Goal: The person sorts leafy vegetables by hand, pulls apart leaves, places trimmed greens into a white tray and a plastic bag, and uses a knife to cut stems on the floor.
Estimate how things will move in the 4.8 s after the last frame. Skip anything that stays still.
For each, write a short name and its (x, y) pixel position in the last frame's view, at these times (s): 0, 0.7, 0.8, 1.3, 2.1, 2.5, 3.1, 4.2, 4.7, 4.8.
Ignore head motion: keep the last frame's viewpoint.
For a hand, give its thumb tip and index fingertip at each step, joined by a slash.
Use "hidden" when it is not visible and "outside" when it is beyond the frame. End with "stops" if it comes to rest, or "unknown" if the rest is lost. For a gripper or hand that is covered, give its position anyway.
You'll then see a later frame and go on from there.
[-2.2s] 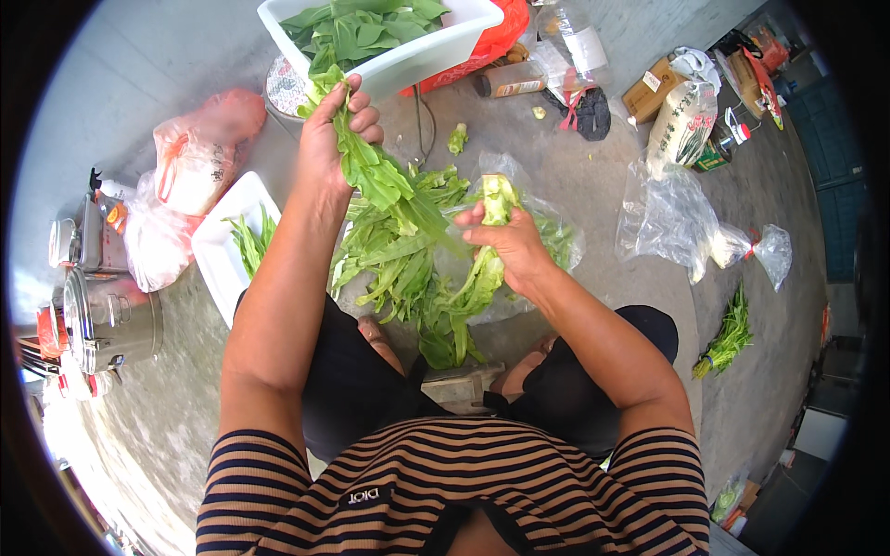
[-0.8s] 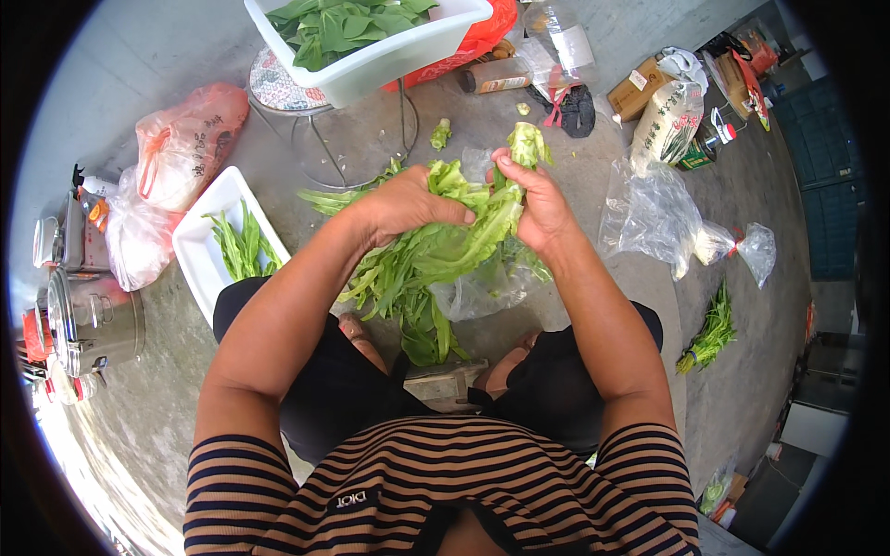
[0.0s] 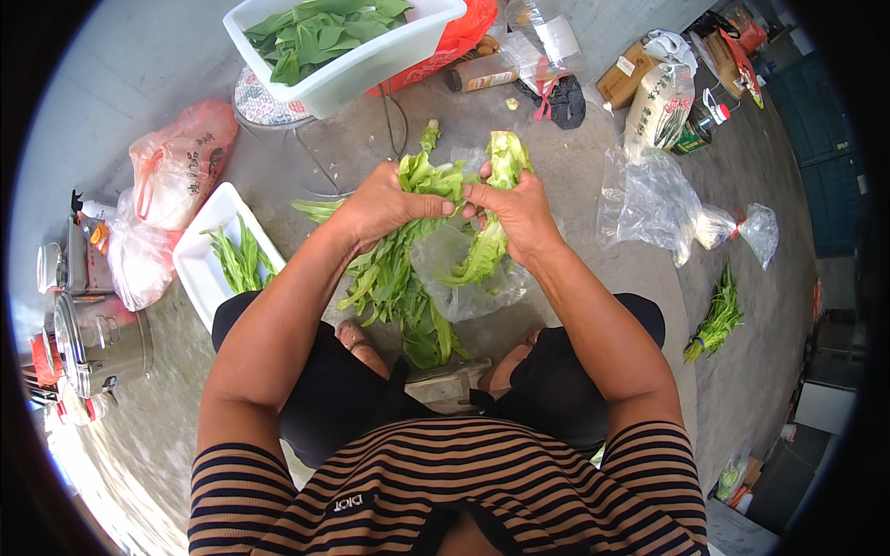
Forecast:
thick pale lettuce stalk: (501, 188) (498, 182) (497, 182) (490, 183) (494, 173) (479, 175) (509, 162) (498, 143) (471, 200) (465, 200)
handful of plucked lettuce leaves: (413, 206) (408, 199) (410, 199) (418, 204) (397, 205) (401, 201) (385, 194) (426, 205) (392, 174) (392, 174)
left hand: (453, 212)/(451, 186) (445, 204)/(447, 185) (446, 205)/(447, 185) (450, 211)/(452, 199) (431, 201)/(431, 189) (430, 196)/(430, 196) (414, 171)/(419, 166) (453, 201)/(444, 199) (412, 141)/(409, 148) (410, 139)/(407, 147)
right hand: (464, 189)/(483, 172) (467, 195)/(481, 166) (465, 193)/(478, 168) (464, 193)/(469, 179) (465, 191)/(468, 164) (455, 185)/(464, 167) (500, 142)/(497, 128) (474, 153)/(495, 137) (441, 214)/(453, 196) (435, 216)/(446, 197)

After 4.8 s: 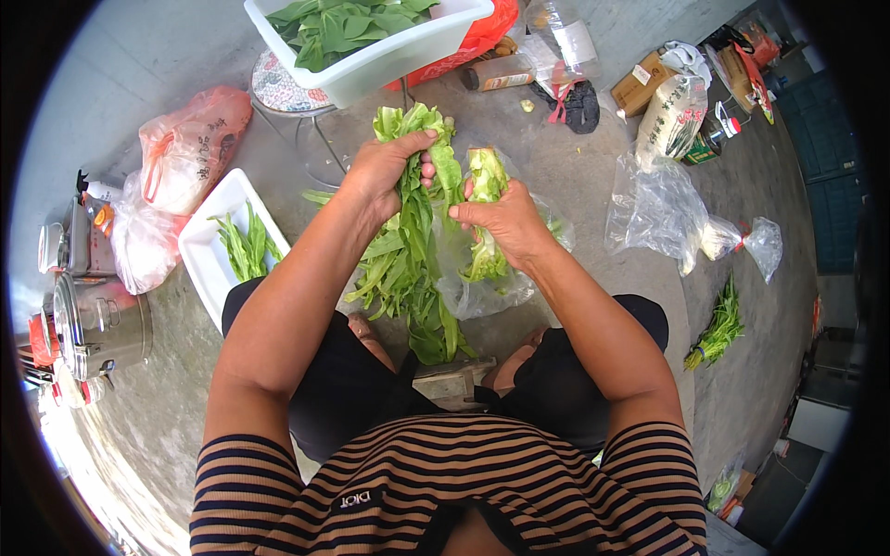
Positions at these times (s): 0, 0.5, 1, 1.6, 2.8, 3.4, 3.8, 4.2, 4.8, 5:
thick pale lettuce stalk: (485, 197) (489, 201) (505, 195) (506, 187) (529, 168) (536, 162) (537, 162) (530, 168) (509, 168) (551, 167)
handful of plucked lettuce leaves: (413, 167) (411, 164) (384, 147) (428, 193) (427, 184) (475, 216) (475, 213) (472, 213) (453, 210) (427, 191)
left hand: (434, 134)/(430, 141) (437, 136)/(435, 140) (412, 129)/(409, 131) (463, 191)/(461, 180) (462, 176)/(462, 163) (502, 215)/(495, 193) (500, 209)/(498, 201) (502, 209)/(495, 191) (465, 208)/(462, 200) (449, 190)/(450, 182)
right hand: (455, 211)/(467, 194) (460, 205)/(471, 189) (476, 196)/(486, 183) (481, 172)/(490, 168) (555, 149)/(517, 125) (550, 149)/(521, 125) (544, 158)/(523, 129) (537, 160)/(518, 127) (520, 166)/(499, 137) (566, 150)/(532, 126)

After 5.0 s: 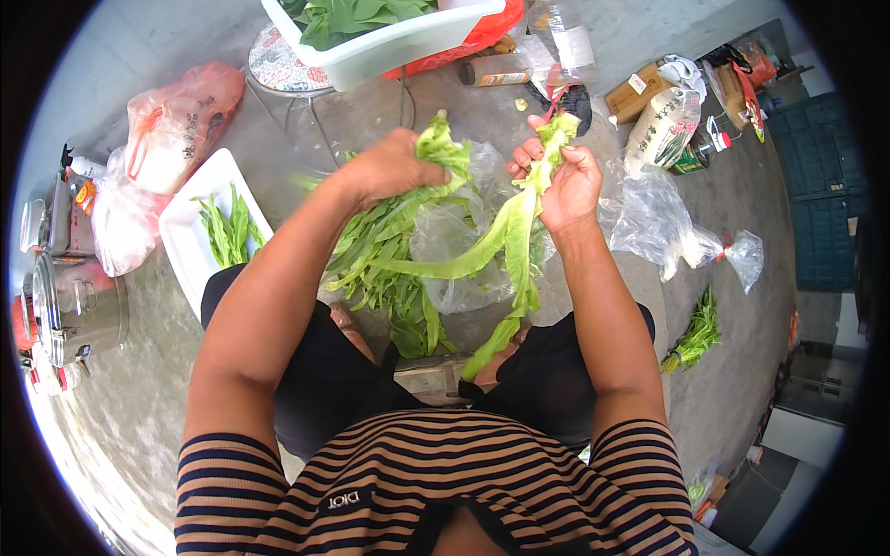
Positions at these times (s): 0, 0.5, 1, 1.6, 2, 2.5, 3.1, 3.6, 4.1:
thick pale lettuce stalk: (542, 167) (522, 161) (515, 173) (502, 161) (400, 163) stops
handful of plucked lettuce leaves: (424, 181) (453, 210) (419, 206) (315, 131) (184, 133) (186, 254) (226, 266) (233, 251) (239, 248)
left hand: (447, 180)/(447, 173) (488, 226)/(485, 195) (442, 222)/(444, 201) (337, 94)/(330, 89) (176, 98)/(181, 96) (174, 239)/(170, 232) (220, 296)/(224, 285) (270, 263)/(260, 247) (238, 279)/(233, 274)
right hand: (566, 150)/(534, 124) (543, 142)/(524, 116) (508, 150)/(496, 134) (504, 136)/(519, 136) (456, 155)/(462, 150) (464, 195)/(464, 195) (456, 222)/(458, 220) (436, 235)/(438, 233) (443, 242)/(444, 240)

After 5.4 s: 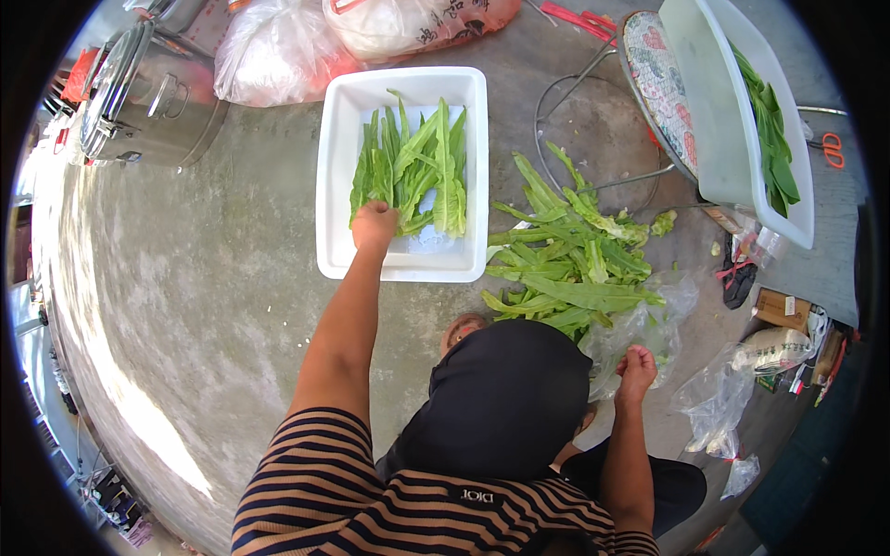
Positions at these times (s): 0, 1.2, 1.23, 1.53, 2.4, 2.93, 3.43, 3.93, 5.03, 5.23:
handful of plucked lettuce leaves: (400, 174) (432, 169) stops
slender lettuce head with long leaves: hidden hidden hidden hidden (661, 356) (641, 346) (646, 345) (691, 371) (748, 411) (735, 414)
clear plastic bag: (640, 336) (627, 349) (628, 345) (651, 349) (689, 365) (659, 352) (652, 350) (675, 361) (740, 411) (753, 441)
left hand: (396, 210)/(382, 206) (377, 198)/(387, 209) (386, 193)/(396, 206) (639, 329)/(646, 321) (688, 338)/(708, 324) (595, 317)/(606, 300) (599, 310)/(618, 281) (626, 313)/(626, 308) (721, 351)/(723, 338) (751, 388)/(760, 352)
right hand: (632, 347)/(631, 349) (613, 347)/(620, 339) (606, 345)/(616, 335) (578, 344)/(592, 325) (646, 348)/(647, 340) (619, 326)/(626, 317) (626, 322)/(637, 305) (720, 361)/(725, 353) (791, 381)/(793, 365) (774, 372)/(775, 354)

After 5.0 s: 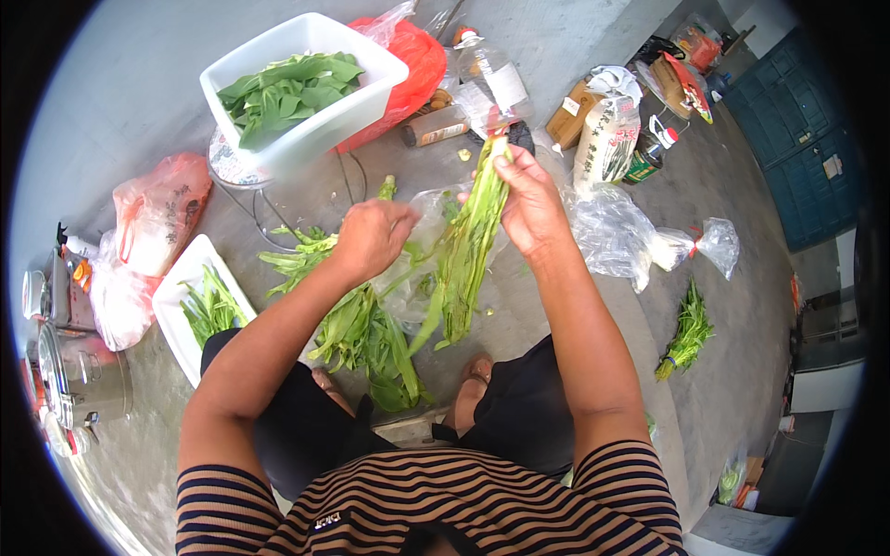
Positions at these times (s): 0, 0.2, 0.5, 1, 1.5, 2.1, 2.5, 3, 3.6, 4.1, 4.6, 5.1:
slender lettuce head with long leaves: (469, 236) (436, 257) (421, 275) (453, 289) (418, 286) (437, 291) (449, 292) (439, 285) (437, 290) (415, 294) (401, 291) (331, 261)
clear plastic bag: (434, 250) (388, 267) stops
left hand: (412, 233)/(412, 222) (449, 221)/(439, 191) (432, 230)/(432, 217) (379, 240)/(379, 234) (432, 259)/(422, 247) (420, 272)/(428, 265) (407, 269)/(417, 262) (415, 253)/(412, 255) (427, 247)/(424, 259) (422, 249)/(419, 262) (420, 248)/(419, 253) (342, 228)/(339, 229)
right hand: (498, 159)/(493, 148) (442, 186)/(444, 174) (423, 207)/(431, 189) (443, 220)/(438, 199) (441, 191)/(440, 179) (428, 215)/(421, 201) (435, 208)/(424, 197) (441, 192)/(432, 183) (436, 195)/(437, 187) (431, 190)/(434, 193) (425, 194)/(432, 198) (425, 250)/(426, 213)

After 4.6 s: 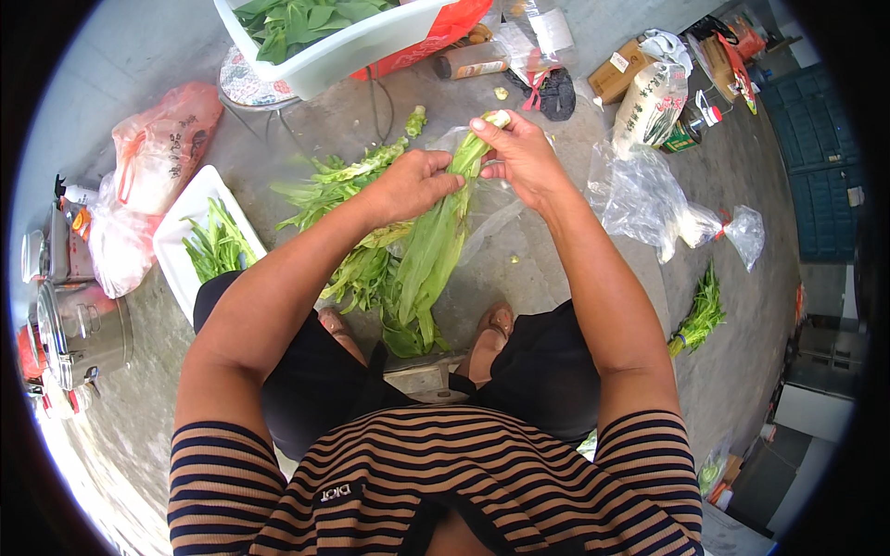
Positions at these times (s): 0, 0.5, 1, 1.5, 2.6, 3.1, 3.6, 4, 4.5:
slender lettuce head with long leaves: (438, 229) (356, 190) (353, 205) (353, 205) (353, 205) hidden hidden hidden hidden
clear plastic bag: (473, 195) (473, 195) (464, 196) (473, 167) (518, 216) stops
large bunch of loose lettuce leaves: (364, 257) (364, 257) (364, 257) (364, 257) (361, 207) (356, 214) (312, 214) (316, 224) (638, 109)
left hand: (462, 182)/(459, 188) (371, 155)/(366, 156) (409, 216)/(393, 190) (378, 160)/(377, 158) (386, 204)/(354, 180) (426, 227)/(396, 217) (417, 220)/(379, 196) (415, 210)/(395, 184) (548, 107)/(530, 74)
right hand: (475, 123)/(479, 129) (460, 186)/(463, 146) (516, 174)/(533, 156) (573, 139)/(573, 128) (409, 255)/(432, 246) (430, 212)/(409, 223) (423, 195)/(414, 193) (444, 212)/(439, 202) (558, 289)/(573, 260)

